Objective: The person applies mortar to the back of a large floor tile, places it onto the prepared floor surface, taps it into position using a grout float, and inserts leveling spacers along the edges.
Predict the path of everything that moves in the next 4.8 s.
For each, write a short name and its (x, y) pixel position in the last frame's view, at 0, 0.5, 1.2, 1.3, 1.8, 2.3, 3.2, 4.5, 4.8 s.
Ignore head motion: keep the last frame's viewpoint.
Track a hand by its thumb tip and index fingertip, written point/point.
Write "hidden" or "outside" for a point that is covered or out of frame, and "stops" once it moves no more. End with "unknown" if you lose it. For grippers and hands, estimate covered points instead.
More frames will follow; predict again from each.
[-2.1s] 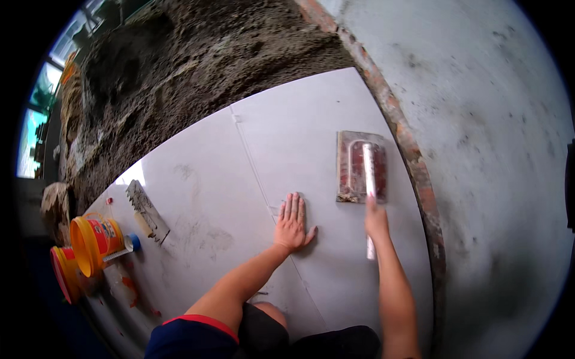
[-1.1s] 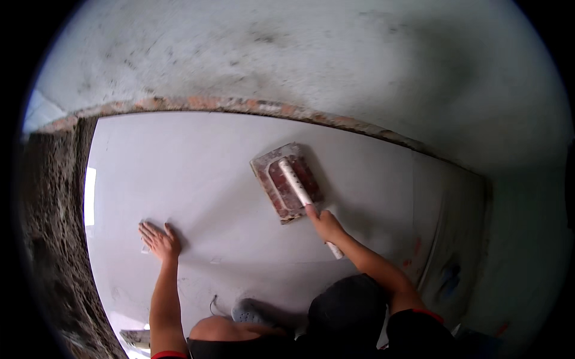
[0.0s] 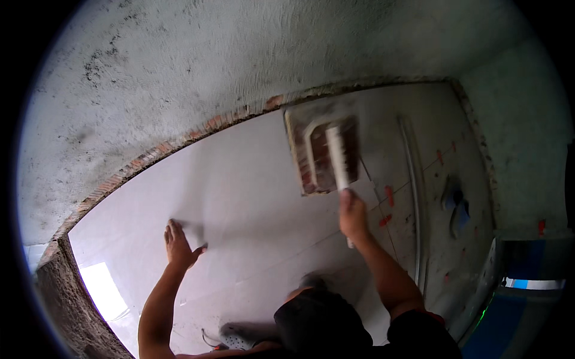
red rubber grout float with white handle: (325, 148) (336, 145) (284, 147) (285, 127) (308, 158) (319, 150) (327, 130) (279, 150) (229, 222)
left hand: (204, 250)/(174, 223) (225, 227)/(195, 201) (215, 240)/(184, 216) (202, 244)/(173, 220) (208, 248)/(180, 223) (247, 253)/(215, 222) (260, 246)/(232, 217) (187, 310)/(153, 299) (187, 300)/(154, 289)
right hand: (343, 189)/(338, 200) (353, 169)/(352, 168) (330, 166)/(330, 178) (330, 184)/(329, 203) (344, 209)/(340, 223) (344, 203)/(340, 210) (351, 171)/(349, 184) (351, 171)/(350, 194) (257, 227)/(271, 232)

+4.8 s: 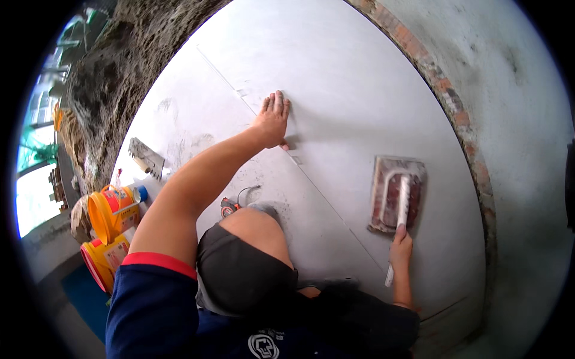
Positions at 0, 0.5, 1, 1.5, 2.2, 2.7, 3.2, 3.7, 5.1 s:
red rubber grout float with white handle: (398, 196) (364, 148) (381, 50) (306, 47) outside outside outside (322, 7) (429, 159)
left hand: (288, 151)/(287, 103) (297, 148)/(274, 112) (246, 55)/(230, 45) (242, 58)/(223, 49) (244, 64)/(222, 61) unknown
right hand: (403, 230)/(396, 240) (379, 176)/(382, 187) (444, 90)/(428, 123) (348, 53)/(346, 83) outside/(331, 19) outside/(299, 19) (354, 25)/(350, 44) (335, 27)/(341, 49) (428, 205)/(407, 214)

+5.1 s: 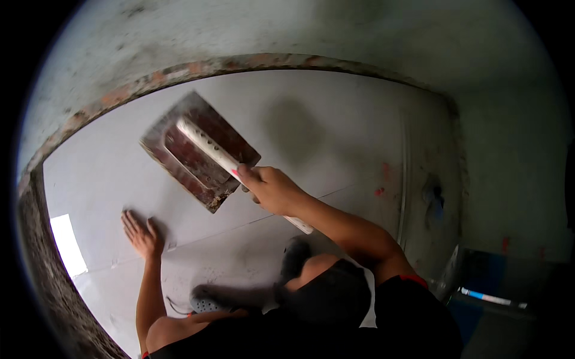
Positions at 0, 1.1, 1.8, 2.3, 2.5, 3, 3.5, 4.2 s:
red rubber grout float with white handle: (199, 151) (359, 104) (322, 131) (331, 135) (367, 143) (369, 146) (316, 131) (176, 144)
left hand: (147, 220)/(127, 212) (142, 222)/(124, 212) (148, 231)/(130, 221) (155, 242)/(129, 225) (152, 243)/(127, 226) (154, 242)/(130, 226) (164, 238)/(136, 227) (166, 243)/(138, 236)
right hand: (241, 170)/(249, 190) (378, 137)/(364, 157) (332, 146)/(330, 165) (357, 156)/(341, 175) (377, 187)/(359, 195) (375, 184)/(363, 194) (352, 156)/(346, 171) (235, 167)/(246, 183)

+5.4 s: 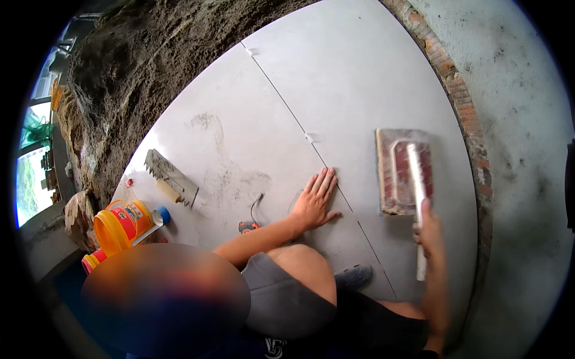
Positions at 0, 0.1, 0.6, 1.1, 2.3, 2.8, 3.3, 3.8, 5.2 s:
red rubber grout float with white handle: (405, 171) (449, 135) (383, 149) (491, 97) (353, 8) (331, 55) (474, 155) (490, 181) (400, 214)
left hand: (341, 210)/(335, 175) (342, 214)/(336, 179) (338, 199)/(332, 168) (313, 92)/(283, 75) (315, 95)/(285, 79) (317, 90)/(288, 75) (315, 89)/(286, 72) (308, 86)/(276, 67) (340, 173)/(357, 141)
right hand: (430, 200)/(419, 219) (476, 198)/(454, 214) (400, 176)/(397, 194) (487, 179)/(461, 182) (414, 34)/(408, 62) (359, 63)/(366, 87) (448, 209)/(439, 208) (490, 257)/(471, 251) (392, 245)/(383, 242)

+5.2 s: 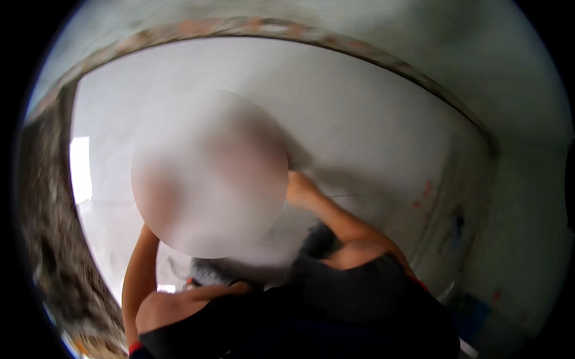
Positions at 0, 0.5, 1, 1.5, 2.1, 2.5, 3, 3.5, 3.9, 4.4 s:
red rubber grout float with white handle: (247, 153) (327, 74) (402, 111) (419, 113) (392, 123) (415, 131) (404, 163) (390, 149) (443, 111) (351, 103)
left hand: (181, 191)/(158, 165) (179, 205)/(144, 173) (179, 205)/(140, 175) (178, 205)/(141, 176) (180, 203)/(142, 175) (176, 203)/(139, 177) (174, 200)/(139, 177) (179, 202)/(143, 180) (179, 210)/(141, 190) (185, 203)/(148, 187)
right hand: (270, 180)/(274, 182) (367, 174)/(353, 178) (424, 154)/(402, 171) (435, 137)/(417, 149) (396, 139)/(383, 153) (427, 167)/(407, 179) (419, 180)/(402, 193) (396, 166)/(384, 181) (453, 158)/(433, 166) (360, 119)/(349, 135)

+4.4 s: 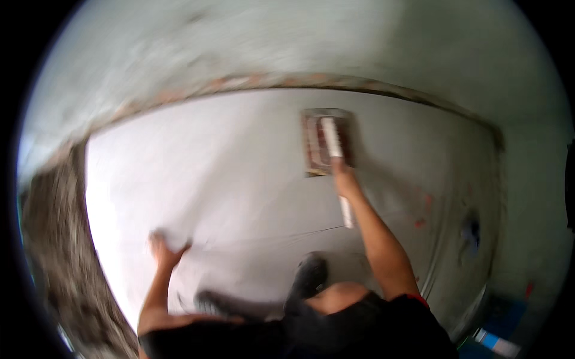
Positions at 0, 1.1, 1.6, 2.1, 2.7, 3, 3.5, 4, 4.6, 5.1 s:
red rubber grout float with white handle: (328, 142) (191, 163) (239, 190) (158, 118) (145, 177) (186, 202) (148, 175) (151, 169) (154, 168) (160, 177)
left hand: (189, 247)/(158, 232) (207, 235)/(169, 224) (181, 221)/(161, 218) (158, 230)/(135, 226) (158, 233)/(134, 235) unknown
right hand: (337, 156)/(334, 173) (238, 174)/(255, 191) (264, 193)/(284, 198) (205, 160)/(221, 171) (165, 166)/(190, 183) (200, 201)/(221, 198) (164, 159)/(185, 173) (159, 162)/(180, 167) (163, 166)/(187, 171) (171, 184)/(192, 196)

